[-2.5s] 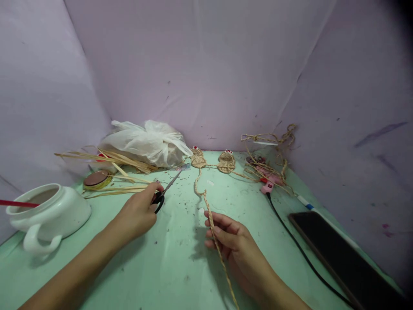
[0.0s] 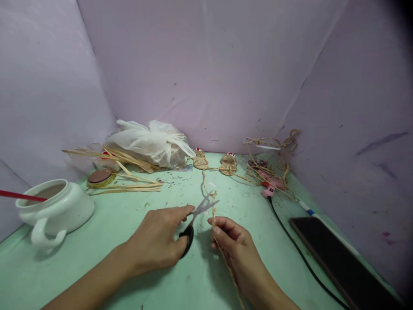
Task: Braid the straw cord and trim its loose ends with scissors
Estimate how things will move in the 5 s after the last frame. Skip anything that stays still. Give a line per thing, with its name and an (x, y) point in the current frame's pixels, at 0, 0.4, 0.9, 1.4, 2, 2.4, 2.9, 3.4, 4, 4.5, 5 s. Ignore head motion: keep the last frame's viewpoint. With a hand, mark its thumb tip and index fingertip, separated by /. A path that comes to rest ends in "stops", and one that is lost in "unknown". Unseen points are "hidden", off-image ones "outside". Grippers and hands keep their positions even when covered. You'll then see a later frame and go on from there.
black-handled scissors: (193, 218) (200, 229) (189, 210) (199, 228) (176, 205) (163, 205) (163, 205) (163, 205) (165, 202) (187, 210) (203, 232)
braided straw cord: (214, 220) (211, 218) (205, 223) (206, 230) (209, 226) (210, 225) (207, 218) (210, 218) (209, 220) (216, 220) (211, 216)
left hand: (183, 233)/(197, 218) (188, 247)/(203, 219) (192, 227)/(196, 216) (210, 254)/(204, 233) (171, 220)/(174, 215) (197, 208)/(194, 224) (210, 202)/(208, 204) (209, 199)/(210, 206) (155, 215)/(160, 212) (180, 221)/(184, 200) (188, 247)/(198, 222)
right hand: (210, 227)/(209, 223) (210, 229)/(205, 223) (203, 235)/(201, 231) (209, 226)/(204, 228) (205, 237)/(204, 225) (205, 238)/(203, 229) (205, 231)/(208, 245) (205, 229)/(202, 229) (207, 229)/(206, 228) (215, 223)/(213, 219) (212, 224)/(211, 224)

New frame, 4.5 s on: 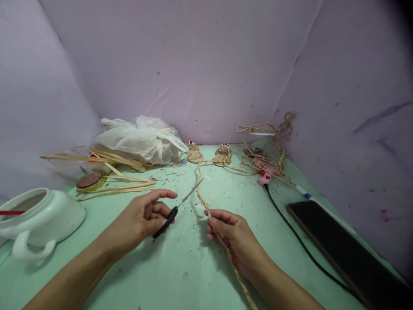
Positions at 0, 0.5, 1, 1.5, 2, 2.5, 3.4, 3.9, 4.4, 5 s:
black-handled scissors: (176, 209) (196, 229) (185, 218) (186, 214) (190, 223) (190, 224) (140, 208) (140, 208) (140, 208) (151, 195)
braided straw cord: (209, 215) (204, 212) (208, 215) (214, 211) (208, 219) (209, 215) (202, 222) (195, 228) (214, 228) (204, 225)
left hand: (170, 221)/(175, 198) (182, 245)/(193, 219) (180, 233)/(191, 218) (177, 231)/(185, 211) (181, 238)/(190, 209) (174, 239)/(191, 217) (180, 213)/(178, 225) (202, 237)/(197, 249) (212, 270)/(205, 279) (150, 209)/(149, 215)
right hand: (208, 219)/(207, 215) (205, 220)/(204, 220) (208, 215)/(207, 214) (212, 215)/(211, 210) (205, 221)/(201, 216) (209, 221)/(204, 213) (199, 226)/(200, 227) (200, 223)/(200, 229) (207, 219)/(208, 228) (201, 223)/(205, 228)

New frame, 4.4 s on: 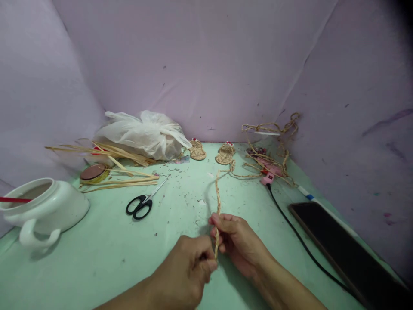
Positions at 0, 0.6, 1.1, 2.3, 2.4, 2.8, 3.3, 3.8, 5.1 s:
black-handled scissors: (146, 200) (157, 189) (149, 185) (195, 220) (196, 220) (195, 222) (191, 218) (192, 212) (179, 204)
braided straw cord: (218, 224) (208, 221) (213, 218) (211, 223) (212, 224) (213, 224) (217, 218) (216, 214) (211, 215)
left hand: (215, 264)/(208, 272) (154, 203)/(153, 209) (142, 197)/(149, 187) (184, 240)/(197, 210) (183, 239)/(197, 211) (179, 239)/(196, 216) (179, 231)/(195, 222) (188, 232)/(191, 214) (170, 218)/(185, 212)
right hand: (211, 215)/(212, 224) (206, 218)/(208, 224) (210, 214)/(209, 219) (208, 221)/(206, 216) (208, 221)/(206, 215) (208, 220)/(206, 225) (213, 215)/(212, 212) (214, 210)/(214, 215) (210, 216)/(205, 212)

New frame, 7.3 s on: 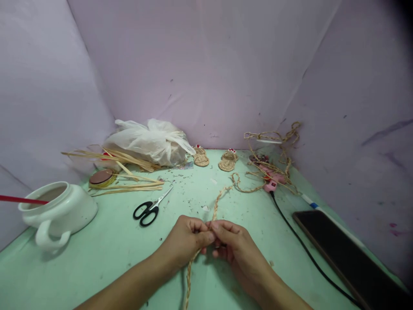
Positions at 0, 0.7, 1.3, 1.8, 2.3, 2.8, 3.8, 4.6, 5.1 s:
black-handled scissors: (152, 208) (159, 201) (189, 210) (201, 224) (200, 224) (194, 219) (147, 203) stops
braided straw cord: (212, 223) (213, 225) (216, 223) (216, 226) (216, 230) (216, 226) (207, 224) (218, 243) (211, 232)
left hand: (217, 238)/(211, 249) (147, 217)/(154, 210) (182, 221)/(188, 198) (191, 240)/(200, 217) (188, 240)/(201, 215) (184, 232)/(201, 227) (211, 231)/(206, 231) (228, 283)/outside (205, 235)/(205, 230)
right hand: (213, 221)/(210, 230) (211, 223)/(212, 222) (214, 221)/(216, 220) (215, 222)/(218, 218) (213, 224)/(213, 222) (213, 225)/(213, 220) (196, 243)/(201, 244) (211, 230)/(215, 242) (213, 223)/(209, 226)

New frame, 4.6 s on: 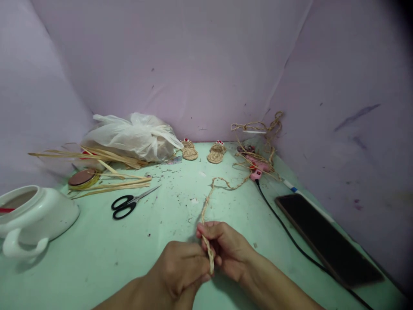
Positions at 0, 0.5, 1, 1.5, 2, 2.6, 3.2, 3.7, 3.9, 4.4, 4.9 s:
black-handled scissors: (132, 201) (132, 201) (132, 201) (137, 199) (140, 196) (160, 198) (186, 221) (187, 225) (186, 226) (169, 198) (176, 207)
braided straw cord: (204, 234) (197, 224) (193, 229) (208, 205) (202, 215) (207, 214) (200, 216) (201, 218) (202, 218) (204, 216) (197, 220)
left hand: (211, 271)/(213, 299) (191, 228)/(192, 223) (190, 206)/(189, 213) (122, 212)/(127, 209) (128, 205)/(133, 200) (154, 191)/(171, 196) (180, 240)/(188, 210) (176, 249)/(195, 223) (175, 250)/(195, 231) (174, 213)/(176, 201) (180, 221)/(182, 208)
right hand: (198, 223)/(202, 233) (199, 215)/(195, 219) (182, 245)/(181, 227) (203, 209)/(201, 201) (201, 214)/(196, 215) (204, 211)/(206, 209) (199, 217)/(200, 218) (202, 220)/(196, 220) (203, 220)/(198, 219) (200, 216)/(200, 212) (197, 215)/(193, 219)

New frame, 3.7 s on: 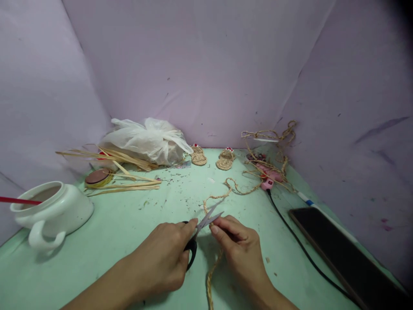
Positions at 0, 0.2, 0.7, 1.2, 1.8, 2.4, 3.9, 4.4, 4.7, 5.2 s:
black-handled scissors: (197, 230) (196, 232) (179, 202) (187, 211) (189, 217) (194, 223) (189, 215) (192, 223) stops
left hand: (185, 255)/(205, 229) (184, 255)/(204, 237) (184, 217)/(185, 204) (189, 225)/(191, 212) (173, 233)/(191, 206) (172, 241)/(193, 215) (179, 232)/(192, 210) (179, 237)/(196, 212) (174, 237)/(198, 215) (172, 237)/(195, 221)
right hand: (212, 226)/(206, 226) (213, 227)/(208, 225) (210, 222)/(210, 218) (207, 221)/(203, 225) (208, 224)/(213, 220) (210, 227)/(208, 222) (210, 222)/(210, 216) (209, 227)/(211, 220) (210, 228)/(210, 223) (208, 227)/(208, 224)

